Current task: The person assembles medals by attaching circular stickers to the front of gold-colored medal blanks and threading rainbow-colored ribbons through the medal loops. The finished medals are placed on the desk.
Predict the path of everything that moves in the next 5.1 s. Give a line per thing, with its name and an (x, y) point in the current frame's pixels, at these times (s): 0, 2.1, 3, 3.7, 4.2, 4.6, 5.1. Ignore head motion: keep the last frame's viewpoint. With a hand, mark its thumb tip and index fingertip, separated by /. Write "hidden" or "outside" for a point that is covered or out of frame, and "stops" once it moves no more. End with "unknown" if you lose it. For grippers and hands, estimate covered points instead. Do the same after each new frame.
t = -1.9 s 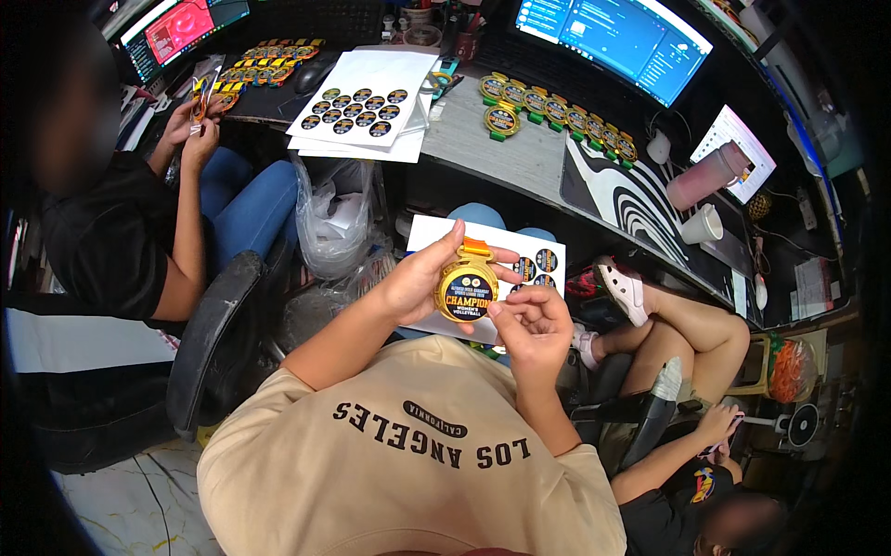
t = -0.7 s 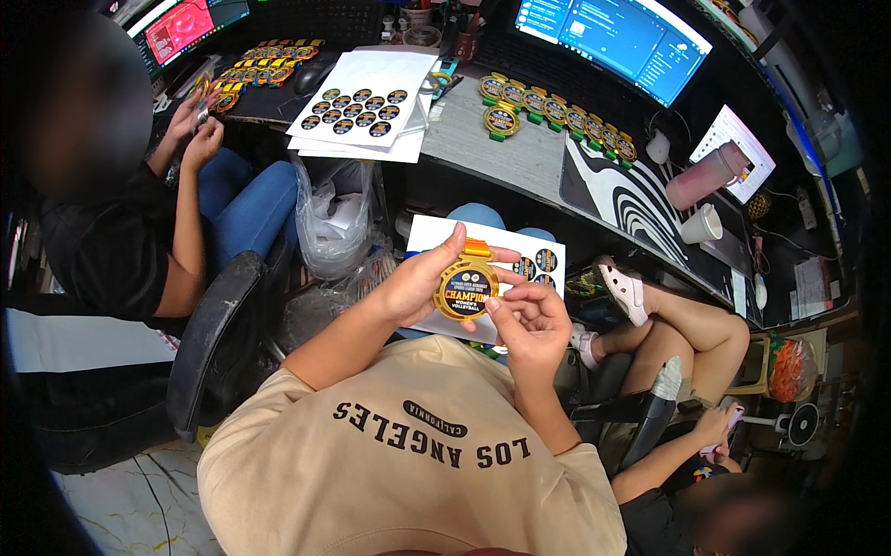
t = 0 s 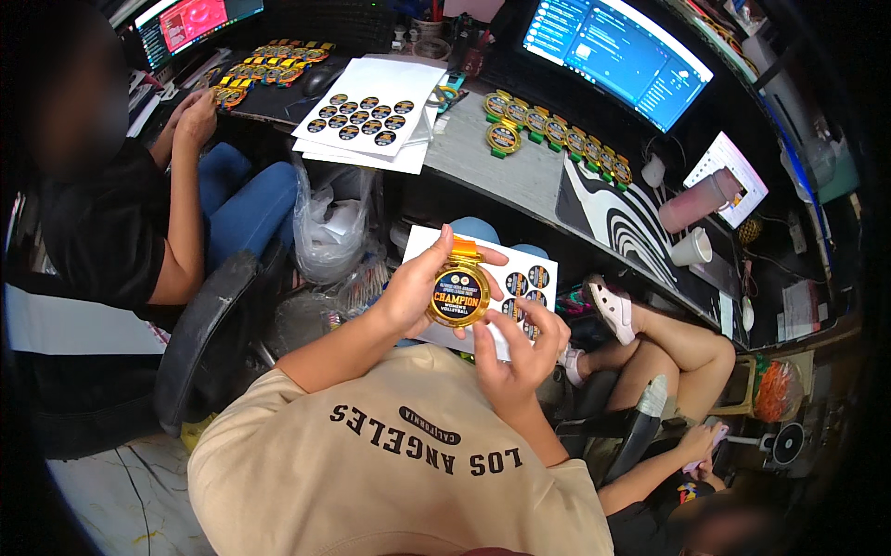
left hand: (442, 223)/(502, 263) (420, 213)/(491, 257) (415, 209)/(490, 249) (386, 227)/(475, 237) (398, 219)/(488, 244) (409, 223)/(497, 254) (415, 207)/(499, 257)
right hand: (479, 324)/(494, 316) (445, 325)/(452, 285) (454, 333)/(473, 291) (442, 334)/(474, 277) (499, 344)/(499, 291) (457, 331)/(477, 283) (530, 272)/(486, 284)

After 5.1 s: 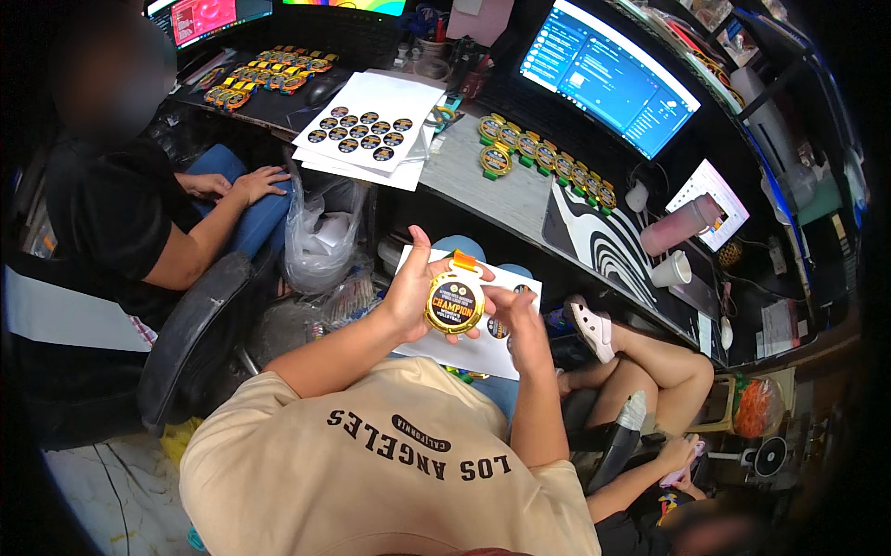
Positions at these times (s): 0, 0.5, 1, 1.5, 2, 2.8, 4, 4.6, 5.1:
gold medal with rainbow ribbon: (454, 302) (457, 333) (456, 385) (485, 327) (444, 356) (467, 326) (483, 326) (654, 247) (553, 352)
round black champion sticker: (452, 303) (455, 334) hidden hidden hidden (465, 327) hidden hidden (553, 354)
left hand: (413, 222)/(489, 273) (458, 270)/(496, 310) (452, 366)/(480, 364) (606, 258)/(611, 290) (625, 255)/(632, 261) (599, 258)/(630, 224) (548, 266)/(588, 223) (539, 292)/(539, 301) (528, 318)/(522, 320)
right hand: (518, 289)/(474, 299) (531, 168)/(515, 185) (703, 123)/(693, 130) (717, 194)/(703, 173) (538, 273)/(567, 270) (483, 313)/(491, 296) (498, 308)/(491, 300) (589, 286)/(591, 280) (567, 310)/(573, 291)

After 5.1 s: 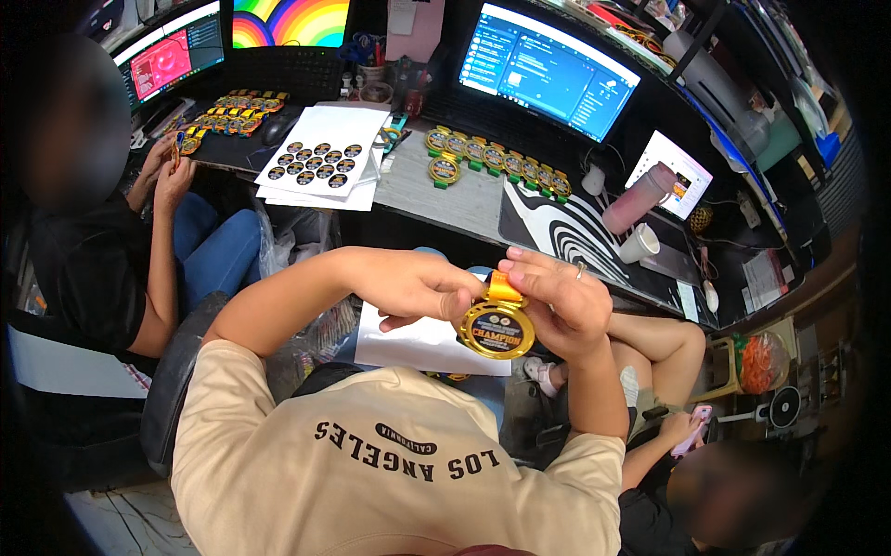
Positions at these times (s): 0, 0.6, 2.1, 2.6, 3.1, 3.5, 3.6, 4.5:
gold medal with rainbow ribbon: (497, 329) (484, 287) (470, 182) stops
round black champion sticker: (497, 331) (484, 288) (470, 182) stops
white sticker sheet: (430, 336) (430, 336) (430, 336) (430, 336) (441, 294) (454, 290) (464, 280) (449, 301)
round black champion sticker: hidden hidden (492, 295) (492, 295) (492, 295) (496, 288) (496, 279) (504, 281)
left hand: (475, 304)/(479, 311) (481, 291)/(488, 281) (481, 223)/(474, 199) (485, 222)/(475, 197) (384, 292)/(369, 262) (389, 285)/(391, 267) (394, 270)/(397, 257) (393, 338)/(414, 317)
right hand: (518, 293)/(514, 272) (492, 287)/(509, 246) (473, 178)/(483, 175) (469, 178)/(480, 175) (502, 262)/(505, 257) (463, 388)/(458, 375) (462, 384)/(457, 364) (487, 318)/(482, 297)

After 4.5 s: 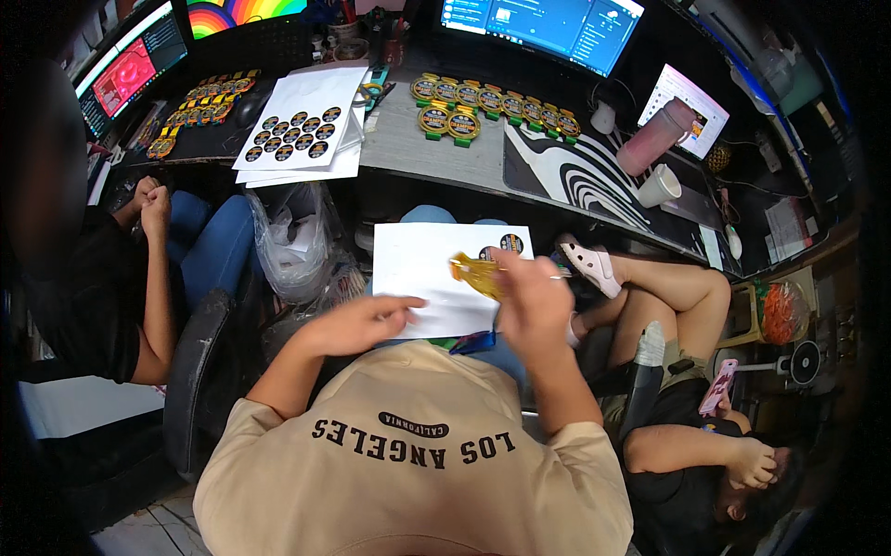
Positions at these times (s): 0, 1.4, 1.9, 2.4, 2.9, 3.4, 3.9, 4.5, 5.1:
white sticker sheet: (445, 278) (461, 284) (464, 283) (463, 283) (464, 282) (464, 279) (453, 296) stops
gold medal with rainbow ribbon: (477, 274) (481, 249) (488, 245) (486, 246) (486, 246) (487, 244) (476, 252) (463, 272) (461, 272)
round black champion sticker: (511, 243) hidden hidden hidden hidden (519, 273) (540, 257) (466, 276) (463, 276)
left hand: (394, 316)/(417, 288) (494, 265)/(503, 249) (501, 258)/(507, 247) (503, 254)/(508, 245) (502, 255)/(507, 246) (502, 254)/(505, 247) (465, 206)/(504, 239) (445, 201)/(502, 262) (442, 202)/(504, 261)
right hand: (495, 287)/(487, 265) (509, 272)/(516, 259) (511, 268)/(517, 261) (513, 266)/(519, 263) (513, 268)/(517, 267) (518, 268)/(521, 266) (553, 261)/(561, 257) (493, 278)/(511, 266) (487, 282)/(506, 269)

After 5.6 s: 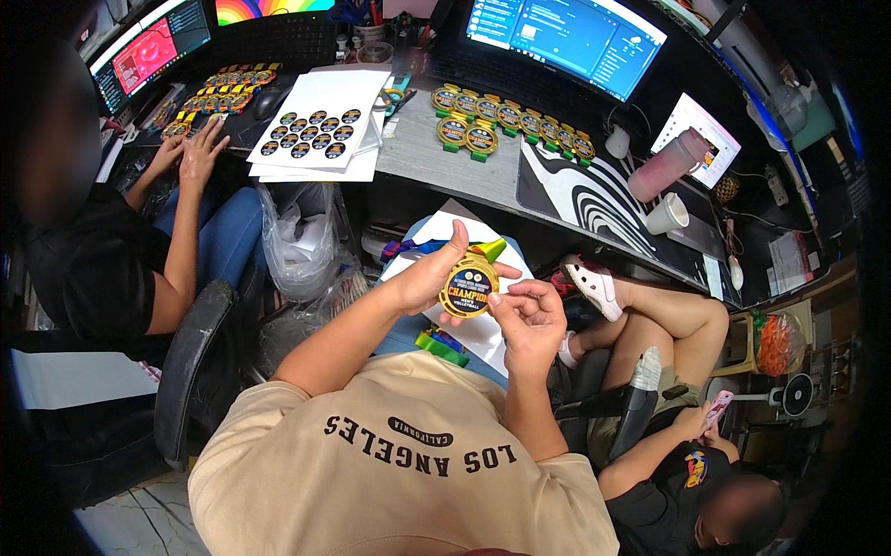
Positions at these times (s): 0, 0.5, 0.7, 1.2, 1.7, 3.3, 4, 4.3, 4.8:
round black champion sticker: (469, 291) (469, 290) (470, 291) (470, 289) (471, 289) (466, 286) (462, 277) stops
left hand: (456, 217)/(511, 278) (457, 218)/(511, 278) (456, 218)/(511, 278) (457, 219)/(509, 278) (463, 227)/(508, 274) (440, 216)/(501, 257) (430, 204)/(504, 258) stops
right hand: (494, 299)/(513, 287) (495, 297)/(513, 286) (495, 297)/(515, 284) (495, 295)/(514, 284) (493, 293)/(513, 284) (446, 315)/(452, 277) (474, 323)/(481, 294) (447, 330)/(459, 290) (458, 328)/(473, 291)

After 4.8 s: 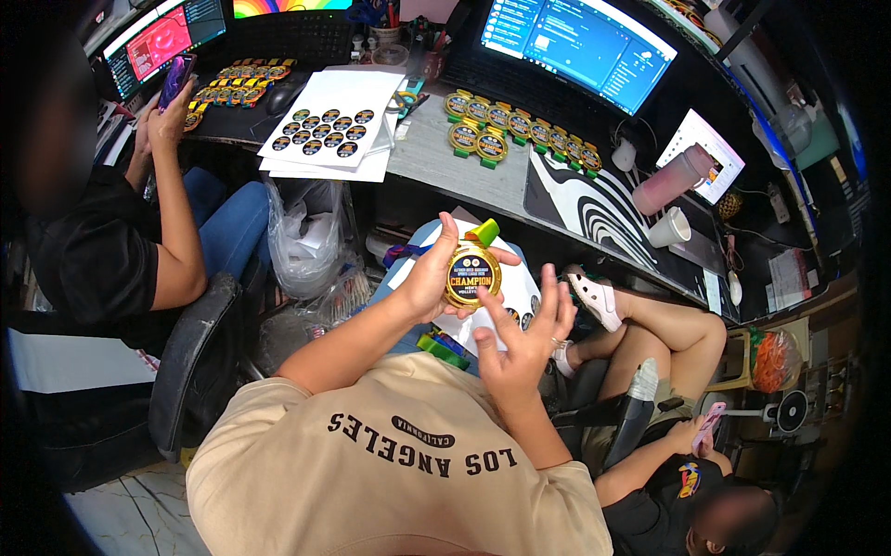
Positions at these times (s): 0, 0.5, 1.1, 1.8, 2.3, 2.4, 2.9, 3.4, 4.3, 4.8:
gold medal with rainbow ribbon: (472, 275) (474, 279) (475, 280) (477, 284) (481, 284) (482, 285) (481, 280) (466, 264) (464, 267) (455, 301)
left hand: (439, 206)/(513, 262) (445, 212)/(512, 256) (445, 214)/(511, 272) (448, 215)/(508, 256) (449, 216)/(507, 265) (451, 217)/(507, 262) (452, 218)/(509, 270) (433, 204)/(501, 247) (482, 265)/(463, 278) (448, 309)/(444, 272)
right hand: (464, 330)/(479, 294) (466, 307)/(481, 271) (459, 304)/(474, 274) (450, 330)/(465, 292) (475, 297)/(505, 245) (472, 293)/(503, 240) (473, 274)/(505, 222) (462, 293)/(490, 246) (508, 285)/(458, 286) (469, 291)/(452, 286)

